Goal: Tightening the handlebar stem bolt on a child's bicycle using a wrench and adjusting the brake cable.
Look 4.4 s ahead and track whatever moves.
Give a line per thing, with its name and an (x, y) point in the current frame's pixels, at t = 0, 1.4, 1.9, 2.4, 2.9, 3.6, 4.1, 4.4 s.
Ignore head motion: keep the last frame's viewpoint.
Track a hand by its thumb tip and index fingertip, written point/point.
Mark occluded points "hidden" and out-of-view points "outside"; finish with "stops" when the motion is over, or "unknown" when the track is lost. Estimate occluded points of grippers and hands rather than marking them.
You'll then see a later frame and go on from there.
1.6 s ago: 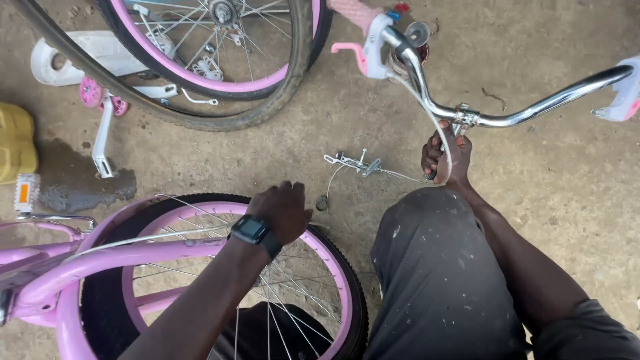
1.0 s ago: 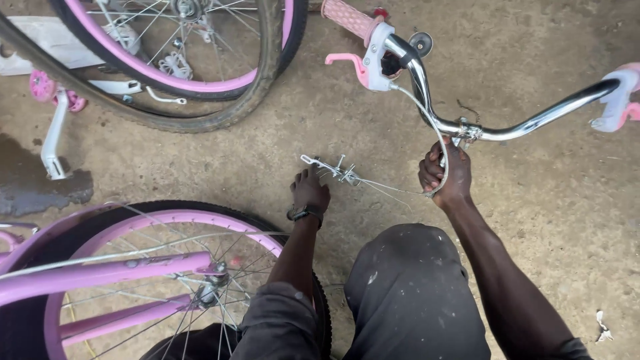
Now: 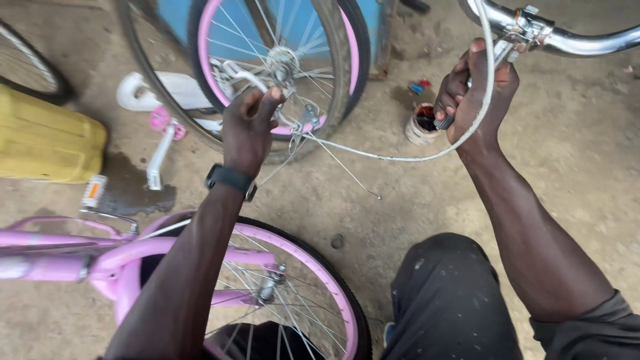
chrome handlebar with pink grips: (527, 28) (410, 193) (365, 224) stops
white brake caliper with cable: (265, 92) (166, 130) (164, 105) (235, 112) (236, 117) (185, 135) (184, 133) (186, 122)
left hand: (278, 88)/(283, 103) (190, 138)/(191, 133) (195, 121)/(191, 113) (235, 144)/(232, 125) (236, 165)/(247, 161) (208, 137)/(200, 134) (198, 128)/(183, 142) (206, 138)/(182, 115)
right hand: (477, 39)/(462, 72) (396, 206)/(399, 211) (252, 182)/(247, 169) (267, 128)/(265, 130) (292, 85)/(284, 85) (260, 144)/(253, 128) (273, 172)/(264, 173) (274, 160)/(265, 160)

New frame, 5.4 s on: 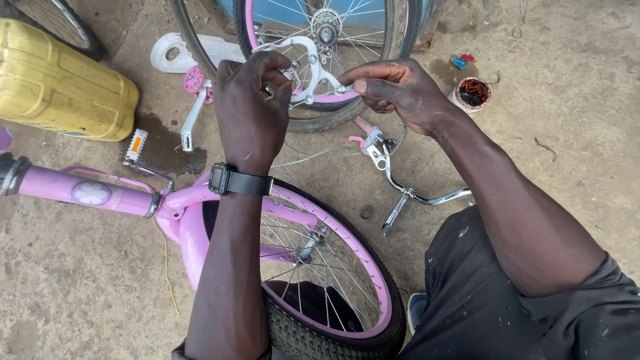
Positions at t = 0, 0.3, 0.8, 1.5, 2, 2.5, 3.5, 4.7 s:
white brake caliper with cable: (312, 68) (321, 56) (326, 61) (322, 57) (317, 72) (291, 150) (273, 160) (293, 148)
left hand: (291, 86)/(286, 64) (260, 63)/(255, 60) (228, 67)/(253, 76) (293, 72)/(308, 73) (286, 90)/(298, 65) (254, 171)/(281, 165) (255, 191)/(267, 179) (244, 199)/(237, 170)
right hand: (357, 87)/(341, 83) (365, 81)/(351, 76) (366, 83)/(359, 68) (379, 78)/(360, 59) (332, 119)/(331, 89) (325, 178)/(302, 155) (322, 160)/(311, 165) (323, 140)/(310, 148)

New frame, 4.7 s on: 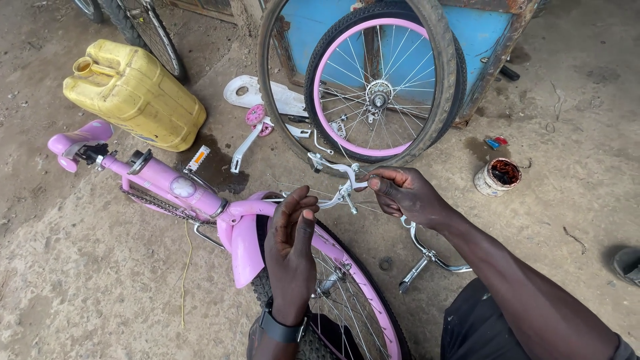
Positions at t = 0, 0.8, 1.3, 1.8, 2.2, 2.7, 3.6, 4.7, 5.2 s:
white brake caliper with cable: (345, 185) (355, 220) (348, 241) (342, 250) (343, 249) (338, 222) (369, 218) (357, 234) (365, 229)
pink child's bicycle: (235, 215) (235, 215) (235, 215) (235, 215) (235, 215) (235, 215) (235, 215) (220, 251) (231, 235)
left hand: (306, 214)/(302, 192) (341, 224)/(344, 215) (364, 258)/(336, 220) (343, 253)/(338, 229) (342, 255)/(336, 234) (308, 258)/(290, 226) (248, 295)/(234, 276) (240, 314)/(215, 270) unknown
right hand: (371, 184)/(358, 189) (377, 214)/(365, 207) (352, 230)/(344, 232) (346, 227)/(350, 224) (349, 225)/(351, 223) (351, 211)/(349, 217) (379, 211)/(384, 219) (367, 232)/(369, 235) (379, 227)/(380, 221)

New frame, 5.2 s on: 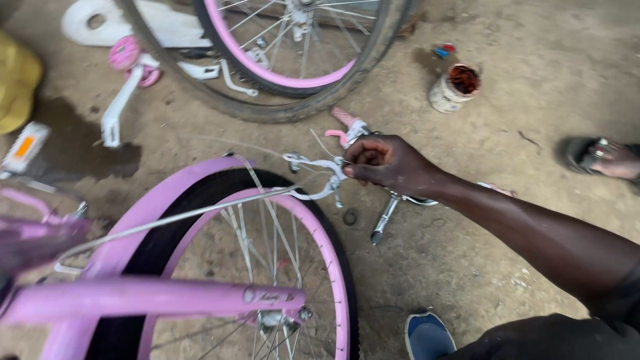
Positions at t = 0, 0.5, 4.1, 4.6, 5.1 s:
white brake caliper with cable: (325, 177) (358, 149) hidden hidden hidden
pink child's bicycle: (50, 291) (73, 274) stops
right hand: (346, 170)/(344, 161) (397, 167)/(387, 158) unknown

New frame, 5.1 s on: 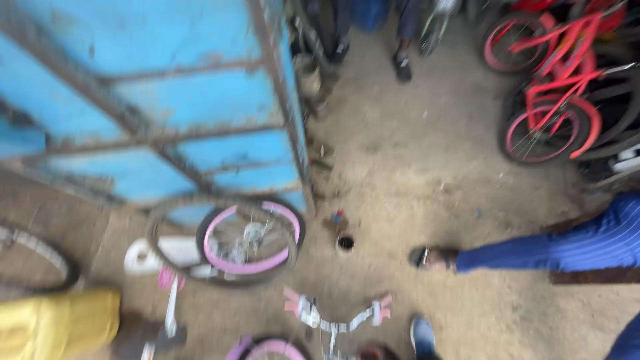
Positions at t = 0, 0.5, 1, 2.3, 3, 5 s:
white brake caliper with cable: hidden (329, 350) (331, 347) (341, 331) (352, 314) hidden
left hand: (356, 316)/(350, 293) outside/(320, 345) outside/(320, 345) (345, 352)/(330, 329) (349, 323)/(340, 307) unknown

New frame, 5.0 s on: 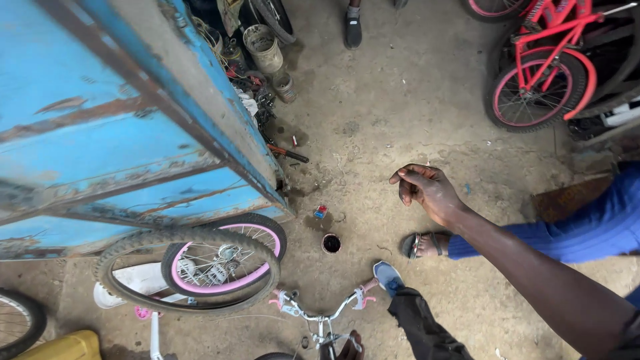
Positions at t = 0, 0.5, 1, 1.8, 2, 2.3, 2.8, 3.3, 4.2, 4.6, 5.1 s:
white brake caliper with cable: hidden hidden (338, 273) outside outside outside (296, 326) (290, 346) (293, 355) (287, 358) outside
three-way socket wrench: hidden hidden (361, 91) outside outside outside (315, 321) (311, 338) (310, 356) (304, 356) outside
right hand: (403, 172)/(393, 178) (354, 39)/(379, 8) (369, 82)/(362, 87) outside outside outside (308, 325)/(306, 322) (304, 339)/(305, 342) (304, 358)/(300, 355) (295, 359)/(292, 357) outside

